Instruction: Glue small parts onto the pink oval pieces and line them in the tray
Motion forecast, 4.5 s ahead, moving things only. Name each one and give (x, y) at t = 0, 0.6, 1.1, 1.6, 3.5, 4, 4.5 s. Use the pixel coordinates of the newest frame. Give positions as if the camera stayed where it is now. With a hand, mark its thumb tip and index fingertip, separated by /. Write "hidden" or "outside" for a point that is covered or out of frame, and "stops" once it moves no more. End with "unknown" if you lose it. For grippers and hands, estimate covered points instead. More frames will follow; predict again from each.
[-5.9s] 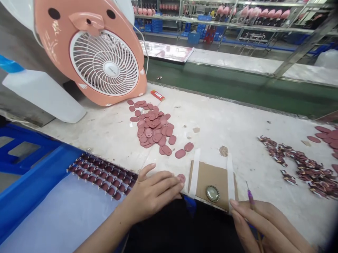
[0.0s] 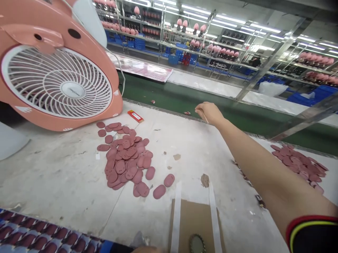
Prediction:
purple-tipped glue stick: (205, 117) (227, 127) outside outside outside outside outside
small brown and white figurine: (187, 113) (202, 124) outside outside outside outside outside
right hand: (193, 111)/(195, 108) (201, 123)/(200, 123) outside outside outside unknown

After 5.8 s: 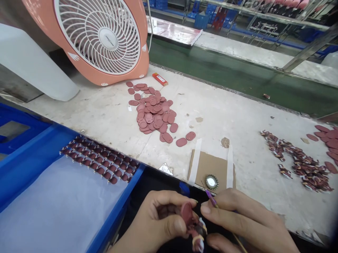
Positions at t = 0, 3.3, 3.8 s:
purple-tipped glue stick: (227, 223) (237, 208) (229, 218)
pink oval piece: (187, 214) (120, 183) (120, 183)
small brown and white figurine: (198, 234) (118, 186) (118, 186)
left hand: (189, 220)/(193, 205) (166, 180)/(183, 176) (196, 205)/(200, 216)
right hand: (211, 229)/(201, 214) (220, 199)/(215, 193) (201, 206)/(196, 204)

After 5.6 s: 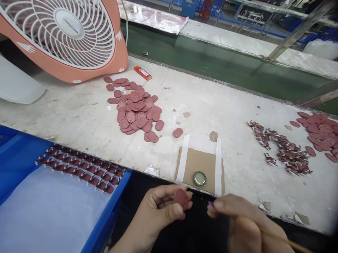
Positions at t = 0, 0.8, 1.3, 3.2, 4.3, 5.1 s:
purple-tipped glue stick: (267, 231) (253, 212) (256, 207) (295, 96) (282, 184) (229, 234)
pink oval piece: (181, 200) (180, 191) (179, 191) hidden hidden (183, 215)
small brown and white figurine: (145, 53) (145, 53) (145, 53) (145, 53) (219, 163) (191, 220)
left hand: (187, 204)/(185, 190) (186, 194)/(183, 183) (185, 193)/(183, 183) unknown
right hand: (241, 203)/(220, 199) (211, 201)/(196, 203) (217, 191)/(202, 192) (250, 67)/(242, 77) (216, 160)/(213, 161) (196, 222)/(188, 222)

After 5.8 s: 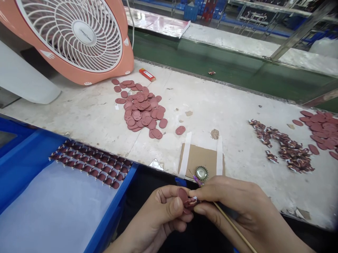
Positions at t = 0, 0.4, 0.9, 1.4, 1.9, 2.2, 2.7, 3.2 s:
purple-tipped glue stick: (224, 215) (218, 211) (216, 208) (213, 205) (220, 218) (220, 220) (222, 207) (200, 197)
pink oval piece: (183, 198) (181, 195) (184, 214) (180, 194) (181, 200) (178, 199) (173, 197) (167, 191)
small brown and white figurine: (191, 202) (188, 200) (186, 222) (182, 199) (185, 207) (183, 207) (178, 206) (166, 200)
left hand: (187, 200)/(189, 201) (183, 195)/(188, 195) (193, 232)/(186, 206) (182, 201)/(186, 193) (183, 201)/(187, 199) (181, 200)/(185, 200) (176, 207)/(179, 190) (164, 197)/(174, 186)

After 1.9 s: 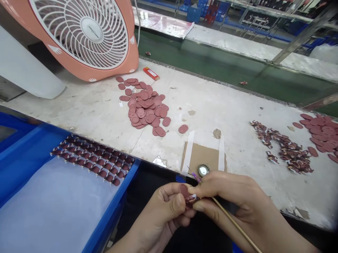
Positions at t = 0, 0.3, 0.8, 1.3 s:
purple-tipped glue stick: (224, 212) (225, 213) (227, 200) (205, 191)
pink oval piece: (185, 195) (183, 193) (177, 191) (172, 185)
small brown and white figurine: (192, 199) (190, 199) (186, 200) (179, 196)
left hand: (189, 195)/(191, 194) (186, 194)/(189, 195) (181, 200)/(183, 185) (170, 190)/(179, 181)
right hand: (197, 200)/(192, 203) (196, 200)/(189, 204) (205, 205)/(196, 182) (190, 200)/(181, 184)

